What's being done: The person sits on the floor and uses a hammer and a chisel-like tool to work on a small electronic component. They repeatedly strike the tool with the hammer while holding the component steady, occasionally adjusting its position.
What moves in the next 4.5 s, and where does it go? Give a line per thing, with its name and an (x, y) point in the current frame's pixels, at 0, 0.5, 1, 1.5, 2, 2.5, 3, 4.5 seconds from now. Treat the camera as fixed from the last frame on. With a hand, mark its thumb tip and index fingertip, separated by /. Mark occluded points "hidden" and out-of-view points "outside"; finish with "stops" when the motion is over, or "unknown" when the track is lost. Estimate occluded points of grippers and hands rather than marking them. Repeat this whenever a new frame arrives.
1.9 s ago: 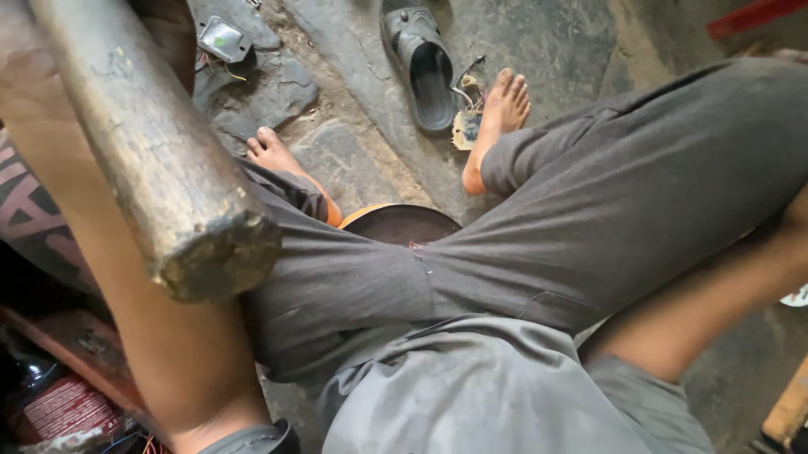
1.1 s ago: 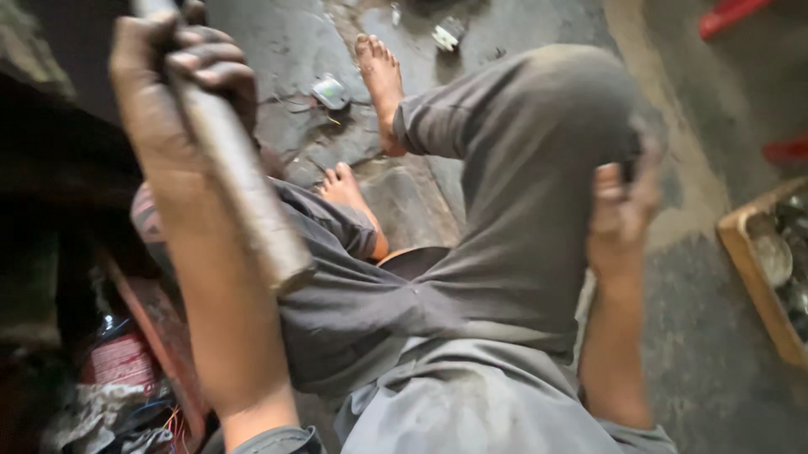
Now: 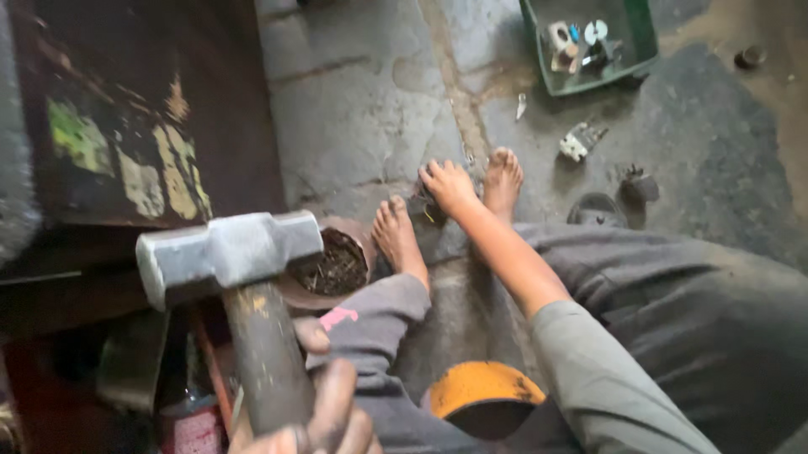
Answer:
steel hammer with wooden handle: (268, 353) (288, 353) (295, 355) (298, 358) (337, 351) (417, 288) (580, 291) (591, 286)
small grey electronic component with green sticker and wires: (429, 202) (442, 225) (442, 220) (458, 225) stops
left hand: (280, 436)/(312, 329) (274, 373)/(315, 317) (277, 331)/(307, 299) (273, 320)/(300, 296) (320, 295)/(336, 275) (442, 292)/(430, 256) (415, 186)/(414, 176) (466, 51)/(445, 51)
right hand: (427, 188)/(420, 169) (446, 207)/(444, 192) (452, 207)/(456, 190) outside outside/(532, 33) (434, 396)/(424, 355) (555, 316)/(563, 324) (564, 342)/(571, 338)

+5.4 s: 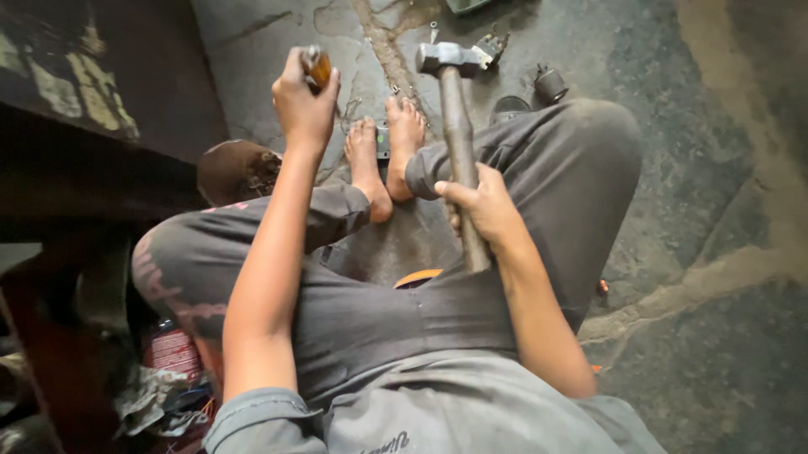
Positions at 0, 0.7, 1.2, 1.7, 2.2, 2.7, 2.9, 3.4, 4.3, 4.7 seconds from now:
steel hammer with wooden handle: (458, 139) (442, 148) (449, 149) (453, 176) (455, 174) (451, 173) (460, 169) (452, 170) (444, 168) (444, 171)
orange-handled screwdriver: (318, 73) (344, 107) (329, 111) (339, 146) (312, 151) (322, 168) (332, 168) (336, 185) (339, 115) (342, 119)
small grey electronic component with green sticker and wires: (381, 139) (381, 139) (381, 139) (374, 152) (369, 161) (380, 152) (387, 168) (391, 181) (372, 152) (372, 152)
left hand: (336, 70)/(315, 62) (362, 112)/(342, 98) (390, 109)/(389, 91) (393, 133)/(395, 133) (358, 130)/(356, 131) (382, 140)/(372, 126) (382, 143)/(377, 138) (388, 151)/(387, 153) (357, 118)/(340, 105) (360, 119)/(340, 104)
right hand: (440, 188)/(452, 186) (430, 187)/(437, 190) (436, 186)/(442, 191) (438, 201)/(443, 208) (438, 204)/(445, 209) (437, 205)/(445, 211) (444, 199)/(452, 207) (439, 201)/(447, 207) (432, 195)/(441, 202) (439, 197)/(440, 203)

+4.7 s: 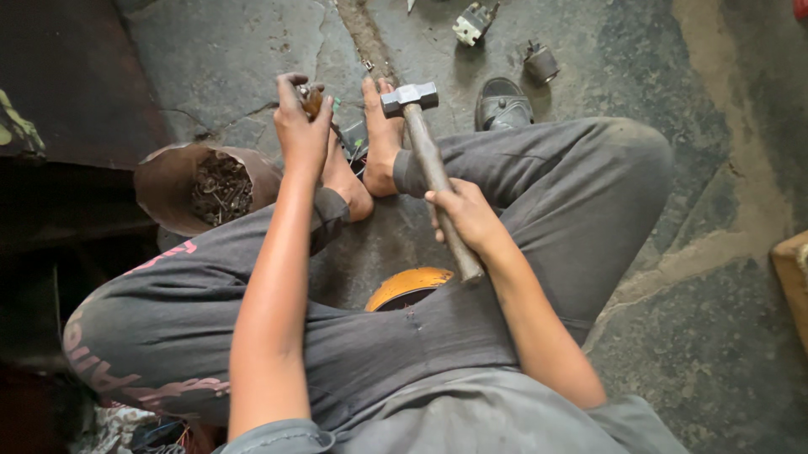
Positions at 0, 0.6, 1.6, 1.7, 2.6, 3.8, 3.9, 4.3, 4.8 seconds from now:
steel hammer with wooden handle: (432, 164) (409, 132) (375, 146) (368, 142) (392, 127) (365, 130) (377, 123) (405, 142) (420, 131)
orange-handled screwdriver: (312, 106) (310, 104) (339, 107) (331, 106) (330, 111) (332, 109) (327, 107) (314, 100) (319, 91)
left hand: (329, 100)/(305, 82) (326, 99)/(306, 90) (350, 104)/(332, 94) (346, 104)/(325, 86) (347, 107)/(329, 96) (344, 104)/(328, 89) (341, 102)/(323, 90) (329, 96)/(314, 88) (338, 90)/(321, 83)
right hand: (428, 194)/(428, 200) (412, 201)/(425, 164) (392, 162)/(396, 197) (386, 167)/(391, 200) (383, 199)/(398, 191) (373, 199)/(387, 193) (382, 202)/(398, 195) (396, 198)/(408, 196) (403, 191)/(415, 185)

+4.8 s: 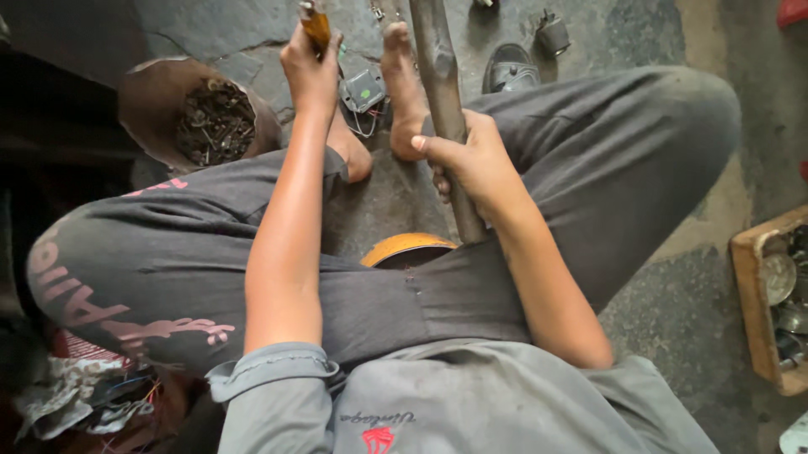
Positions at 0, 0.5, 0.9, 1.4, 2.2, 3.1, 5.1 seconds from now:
steel hammer with wooden handle: (441, 76) (431, 81) (421, 76) (425, 87) (413, 74) (401, 67) outside
orange-handled screwdriver: (319, 35) (322, 45) (331, 46) (325, 32) (329, 32) (344, 36) (407, 88)
left hand: (340, 36)/(322, 26) (341, 47)/(322, 43) (349, 43)/(332, 28) (343, 36)/(327, 20) (346, 36)/(330, 22) (357, 35)/(341, 17) (452, 19)/(436, 32)
right hand: (417, 139)/(428, 135) (407, 135)/(421, 137) (402, 138)/(415, 142) (409, 150)/(424, 153) (428, 109)/(419, 149) (429, 92)/(406, 139) outside

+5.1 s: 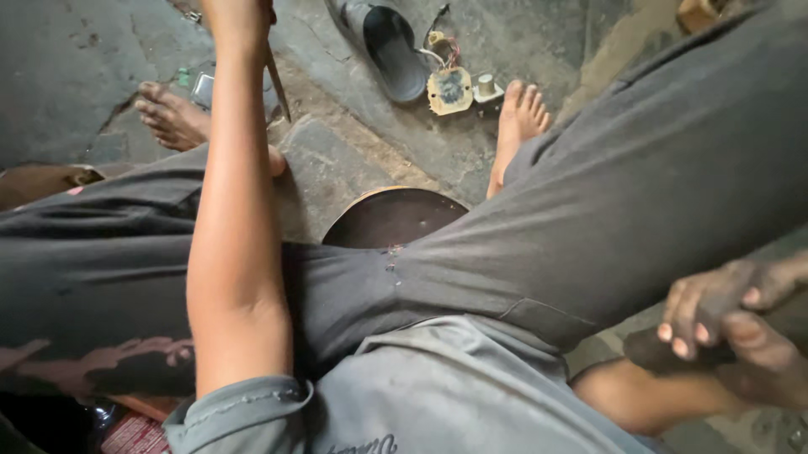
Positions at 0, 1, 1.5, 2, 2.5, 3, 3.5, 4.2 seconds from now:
steel hammer with wooden handle: (757, 315) (756, 363) (739, 266) (725, 190) (714, 128) (693, 108) (783, 176) (745, 73)
orange-handled screwdriver: (270, 63) (299, 76) hidden hidden hidden hidden hidden hidden
left hand: outside (305, 86)/(275, 56) unknown
right hand: (736, 327)/(712, 327) (788, 350)/(762, 323) unknown

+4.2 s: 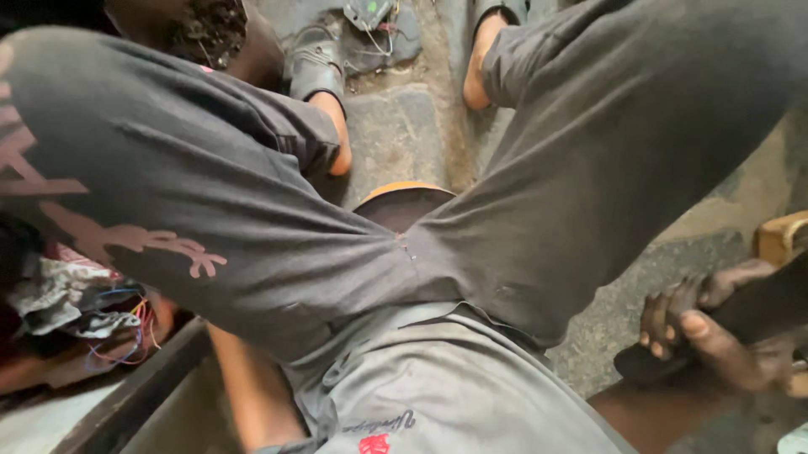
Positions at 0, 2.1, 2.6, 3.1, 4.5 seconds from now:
steel hammer with wooden handle: (764, 309) (753, 148) (598, 38) (609, 35) (594, 45)
right hand: (696, 324)/(718, 315) (628, 267)/(657, 242) (523, 175)/(543, 173) (546, 145)/(555, 148) (534, 167)/(549, 175)

